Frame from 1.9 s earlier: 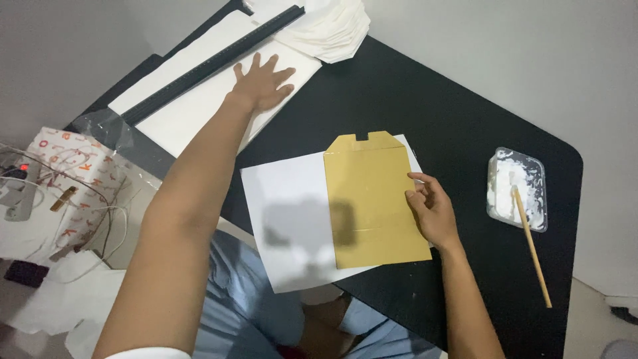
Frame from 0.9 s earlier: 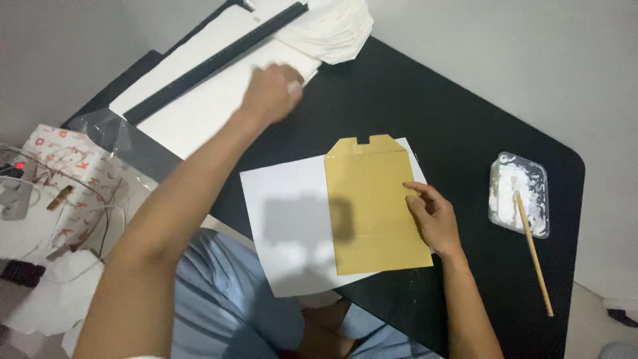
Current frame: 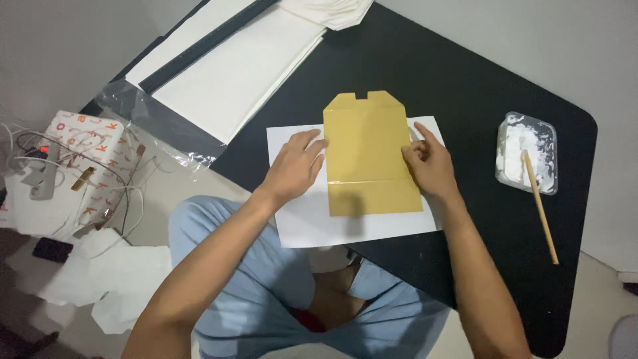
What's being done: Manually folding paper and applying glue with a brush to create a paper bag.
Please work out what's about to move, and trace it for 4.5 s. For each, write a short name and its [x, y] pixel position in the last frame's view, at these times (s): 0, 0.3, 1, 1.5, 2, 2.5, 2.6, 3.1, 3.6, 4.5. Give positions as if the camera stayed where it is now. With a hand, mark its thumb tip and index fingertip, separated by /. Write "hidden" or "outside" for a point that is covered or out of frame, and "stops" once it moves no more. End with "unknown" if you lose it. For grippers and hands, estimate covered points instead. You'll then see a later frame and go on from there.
yellow cardboard template: [371, 156] [366, 156] [366, 151] [399, 115] [428, 141] [379, 144] [379, 144] [372, 153] [367, 153] [366, 149]
white paper sheet: [359, 182] [361, 173] [358, 168] [357, 175] [365, 177] stops
left hand: [320, 154]/[326, 145] [331, 137]/[330, 117] [348, 188]/[348, 152] [328, 162]/[330, 144] [332, 166]/[331, 154] [322, 157]/[328, 153] [324, 159]/[331, 153] [325, 157]/[331, 144] [321, 155]/[329, 132] [324, 149]/[322, 135]
right hand: [406, 149]/[415, 127] [401, 148]/[405, 132] [395, 157]/[401, 132] [434, 137]/[439, 118] [412, 171]/[422, 157] [339, 219]/[325, 204] [374, 175]/[369, 165] [400, 141]/[413, 134] [395, 144]/[406, 131] [394, 147]/[406, 134]

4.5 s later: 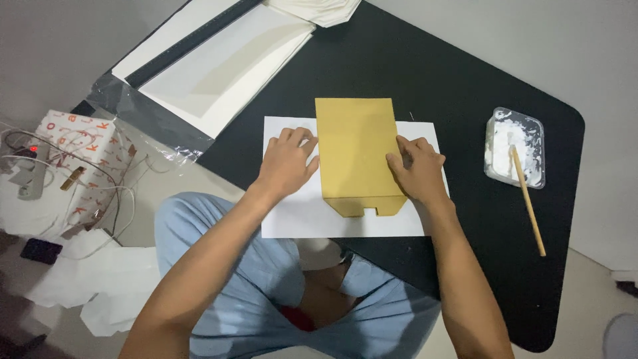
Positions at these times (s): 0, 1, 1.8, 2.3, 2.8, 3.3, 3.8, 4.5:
yellow cardboard template: [359, 156] [360, 152] [362, 154] [360, 151] [359, 149] [359, 144] stops
left hand: [316, 157]/[314, 142] [317, 161]/[318, 142] [317, 155]/[320, 146] [313, 151]/[319, 141] [309, 149]/[319, 136] [311, 145]/[318, 135] [311, 132]/[314, 119] [323, 137]/[313, 111]

